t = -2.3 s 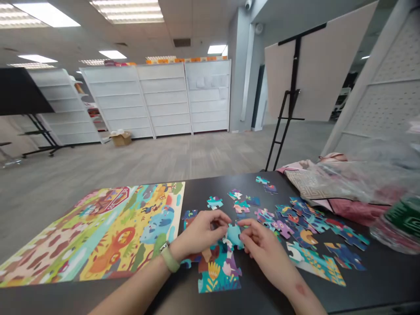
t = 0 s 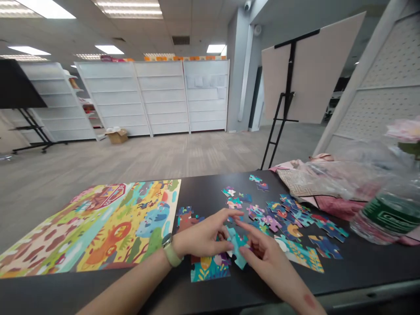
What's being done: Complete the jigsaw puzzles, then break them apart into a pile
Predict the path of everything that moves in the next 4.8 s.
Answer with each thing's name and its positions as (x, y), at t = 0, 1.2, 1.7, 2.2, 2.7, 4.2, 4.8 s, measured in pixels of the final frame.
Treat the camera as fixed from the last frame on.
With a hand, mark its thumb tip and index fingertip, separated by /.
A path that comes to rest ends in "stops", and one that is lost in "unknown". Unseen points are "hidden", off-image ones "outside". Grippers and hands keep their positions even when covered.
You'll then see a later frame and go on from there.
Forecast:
turquoise puzzle piece: (238, 244) (239, 258) hidden hidden hidden (252, 260) (247, 261)
white rabbit puzzle piece: (228, 192) (228, 192) (228, 192) (220, 190) (234, 263) stops
left hand: (234, 247)/(244, 216) (222, 246)/(235, 235) (231, 199)/(238, 188) (227, 195)/(227, 193) (223, 255)/(234, 236) (227, 261)/(229, 229) (226, 261)/(229, 230)
right hand: (240, 245)/(234, 227) (243, 257)/(241, 251) (290, 215)/(286, 207) (271, 219)/(263, 215) (244, 267)/(237, 257) (252, 247)/(254, 247) (251, 251)/(255, 255)

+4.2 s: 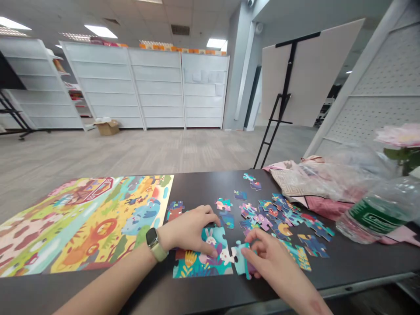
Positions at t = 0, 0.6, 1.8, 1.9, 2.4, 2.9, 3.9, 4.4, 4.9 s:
turquoise puzzle piece: (243, 259) (239, 260) (241, 248) (242, 241) (235, 238) (229, 234) (235, 236) stops
left hand: (218, 260)/(221, 228) (217, 260)/(221, 229) (215, 258)/(238, 236) (215, 259)/(238, 231) (216, 257)/(235, 238) (215, 259)/(234, 232) (222, 251)/(231, 216) (222, 247)/(230, 216) (221, 209)/(223, 196)
right hand: (244, 246)/(245, 246) (242, 249)/(246, 254) (244, 246)/(237, 240) (246, 239)/(237, 233) (240, 233)/(231, 233) (238, 244)/(228, 242) (266, 270)/(249, 266) unknown

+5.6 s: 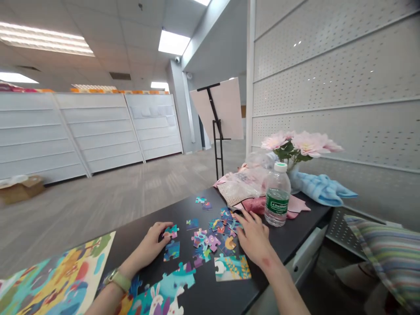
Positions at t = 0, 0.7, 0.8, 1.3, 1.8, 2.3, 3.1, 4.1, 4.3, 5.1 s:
leaf-patterned puzzle corner section: (232, 267) (232, 267) (232, 267) (232, 267) (224, 266) (198, 295) (210, 303) stops
purple and teal puzzle piece: hidden hidden hidden hidden hidden hidden hidden (227, 247) (207, 260) (206, 271)
pink puzzle piece: (213, 242) (213, 242) (213, 242) (207, 243) (181, 247) stops
left hand: (170, 234)/(174, 225) (169, 233)/(174, 228) (168, 232)/(173, 227) (208, 250)/(214, 238) (166, 258)/(174, 248) (171, 294)/(178, 271) outside/(190, 295) outside/(193, 303) outside/(194, 299) outside/(193, 296)
right hand: (241, 226)/(234, 215) (232, 233)/(228, 222) (234, 232)/(231, 220) (238, 235)/(231, 235) (234, 276)/(223, 263) (197, 307)/(185, 299) (259, 232)/(248, 224) (219, 250)/(212, 247) (205, 261)/(200, 256) (208, 269)/(201, 260)

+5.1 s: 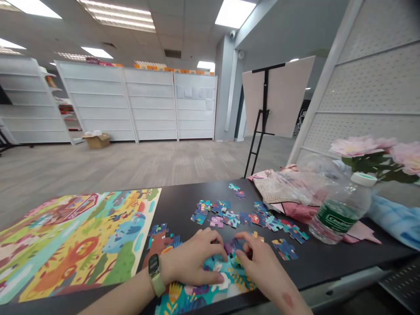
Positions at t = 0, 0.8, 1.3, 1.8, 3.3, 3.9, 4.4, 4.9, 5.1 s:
purple striped puzzle piece: hidden hidden hidden hidden (270, 221) (270, 221) (262, 222) stops
left hand: (222, 289)/(227, 265) (223, 289)/(237, 252) (223, 293)/(246, 270) (222, 241)/(232, 229) (214, 221)/(222, 230) (220, 210)/(228, 208) (201, 225)/(204, 224) stops
right hand: (241, 250)/(234, 240) (245, 263)/(239, 254) (245, 261)/(239, 262) (248, 243)/(240, 242) (301, 224)/(299, 222) (303, 226)/(298, 221) (269, 228)/(263, 218) (269, 227)/(265, 219) (266, 226)/(263, 217)

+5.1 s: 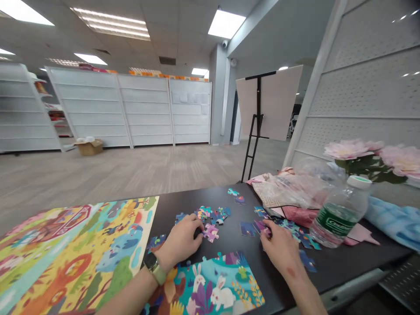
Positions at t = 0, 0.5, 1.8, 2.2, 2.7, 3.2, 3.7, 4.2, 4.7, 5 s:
purple striped puzzle piece: (262, 228) (245, 229) (231, 248) stops
pink puzzle piece: (211, 233) (212, 233) (212, 235) (212, 236) (219, 246) (222, 247) (215, 231) stops
purple patterned puzzle piece: hidden hidden hidden hidden hidden hidden (199, 219) (195, 217) (194, 209) (225, 228)
left hand: (200, 235)/(204, 234) (212, 242)/(218, 237) (208, 238)/(215, 235) (211, 242)/(212, 240) (210, 252)/(222, 246) (217, 252)/(226, 248) (202, 226)/(212, 217) (196, 222)/(201, 211) (194, 214)/(194, 205) (225, 222)/(230, 218)
right hand: (268, 231)/(264, 222) (244, 226)/(242, 220) (238, 241)/(228, 241) (242, 235)/(234, 233) (244, 237)/(235, 235) (241, 238)/(233, 237) (242, 236)/(234, 235) (241, 236)/(234, 234) (243, 236)/(234, 234) (248, 236)/(238, 233)

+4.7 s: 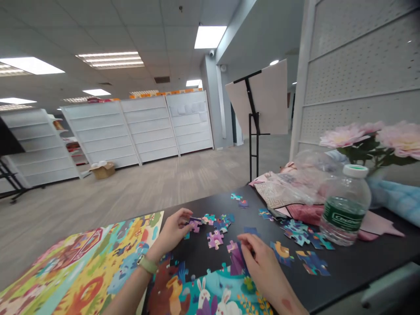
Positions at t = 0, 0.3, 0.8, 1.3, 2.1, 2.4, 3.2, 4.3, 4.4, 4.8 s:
purple patterned puzzle piece: (196, 220) (228, 236) (230, 238) (228, 235) stops
teal and pink puzzle piece: hidden hidden hidden hidden (209, 219) (209, 219) (205, 220) (195, 215) (199, 221) (211, 259)
left hand: (195, 226)/(194, 216) (226, 230)/(231, 225) (227, 231)/(233, 227) (202, 237)/(211, 233) (184, 223)/(193, 214) (203, 224)/(207, 214) (203, 222)/(203, 220) (194, 220)/(196, 215) (197, 224)/(197, 221) (209, 248)/(209, 241)
right hand: (244, 243)/(237, 242) (250, 242)/(240, 240) (243, 255)/(230, 244) (228, 255)/(224, 240) (231, 253)/(225, 241) (232, 250)/(226, 241) (236, 252)/(226, 241) (235, 252)/(225, 241) (235, 252)/(224, 241) (242, 242)/(230, 231)

